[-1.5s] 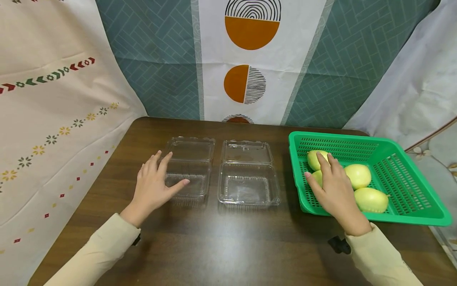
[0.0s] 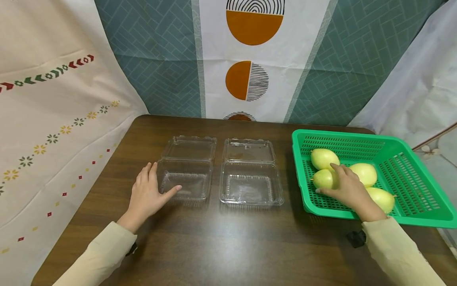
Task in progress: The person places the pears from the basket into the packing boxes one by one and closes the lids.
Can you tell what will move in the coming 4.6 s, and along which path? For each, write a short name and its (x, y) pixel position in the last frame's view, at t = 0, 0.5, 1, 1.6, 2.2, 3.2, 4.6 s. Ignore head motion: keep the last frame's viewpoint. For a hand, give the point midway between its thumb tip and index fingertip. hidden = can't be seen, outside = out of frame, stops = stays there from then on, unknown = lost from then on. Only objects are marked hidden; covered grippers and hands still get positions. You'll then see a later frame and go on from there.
yellow-green pear: (326, 180) (325, 180) (325, 182) (326, 182) (327, 183) (328, 180) (317, 173)
left hand: (165, 175) (165, 179) (166, 183) stops

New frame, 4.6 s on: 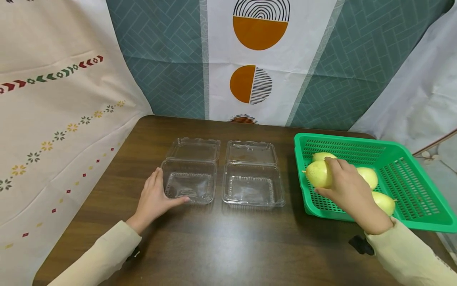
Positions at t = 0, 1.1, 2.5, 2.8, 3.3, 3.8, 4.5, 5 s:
yellow-green pear: (320, 174) (295, 169) (246, 168) (232, 168) (213, 171) (201, 172) (184, 177) (180, 183)
right hand: (320, 177) (294, 170) (245, 171) (232, 171) (213, 173) (200, 173) (183, 179) (177, 184)

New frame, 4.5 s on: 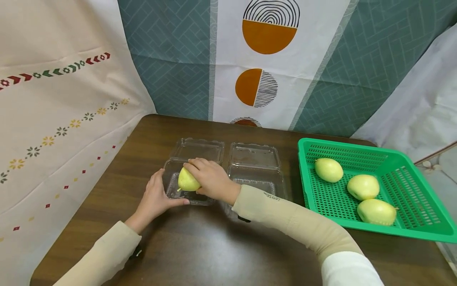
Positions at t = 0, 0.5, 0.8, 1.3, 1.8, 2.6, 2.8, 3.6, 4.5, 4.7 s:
yellow-green pear: (190, 178) (185, 184) (180, 185) (180, 186) (179, 187) (178, 187) (182, 181) stops
right hand: (188, 179) (181, 184) (177, 185) (175, 187) (173, 187) (172, 189) (172, 189) (184, 180) (193, 175) (197, 173)

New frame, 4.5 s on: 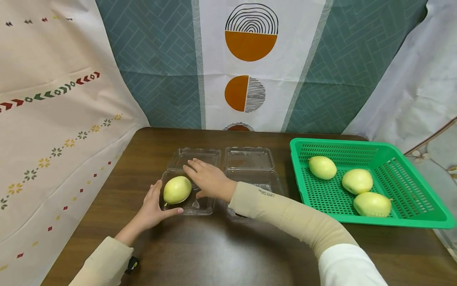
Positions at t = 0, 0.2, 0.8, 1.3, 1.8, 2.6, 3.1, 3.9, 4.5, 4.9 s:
right hand: (188, 183) (191, 181) (198, 177) (204, 173) (211, 167) (230, 160) (239, 155) (261, 147) (278, 141) (291, 139)

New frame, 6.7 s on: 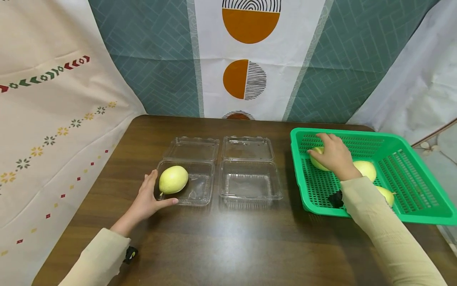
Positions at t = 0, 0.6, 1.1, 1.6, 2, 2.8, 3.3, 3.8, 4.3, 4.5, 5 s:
yellow-green pear: (323, 159) (321, 158) (320, 158) (319, 157) (319, 158) (319, 159) (319, 158) (319, 154) (317, 150) (317, 148) (314, 143)
right hand: (312, 144) (313, 147) (317, 153) (318, 157) (318, 158) (320, 158) (320, 158) (320, 155) (318, 151) (318, 149) (315, 144)

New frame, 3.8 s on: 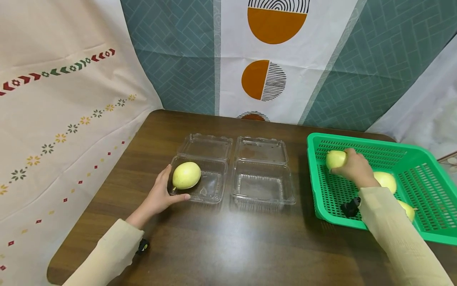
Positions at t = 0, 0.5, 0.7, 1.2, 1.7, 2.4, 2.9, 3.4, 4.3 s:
yellow-green pear: (338, 161) (336, 157) (336, 155) (335, 149) (330, 144) (317, 140) (309, 141) (300, 142) (290, 145)
right hand: (338, 161) (336, 157) (337, 155) (334, 150) (329, 145) (317, 141) (309, 141) (300, 143) (290, 146)

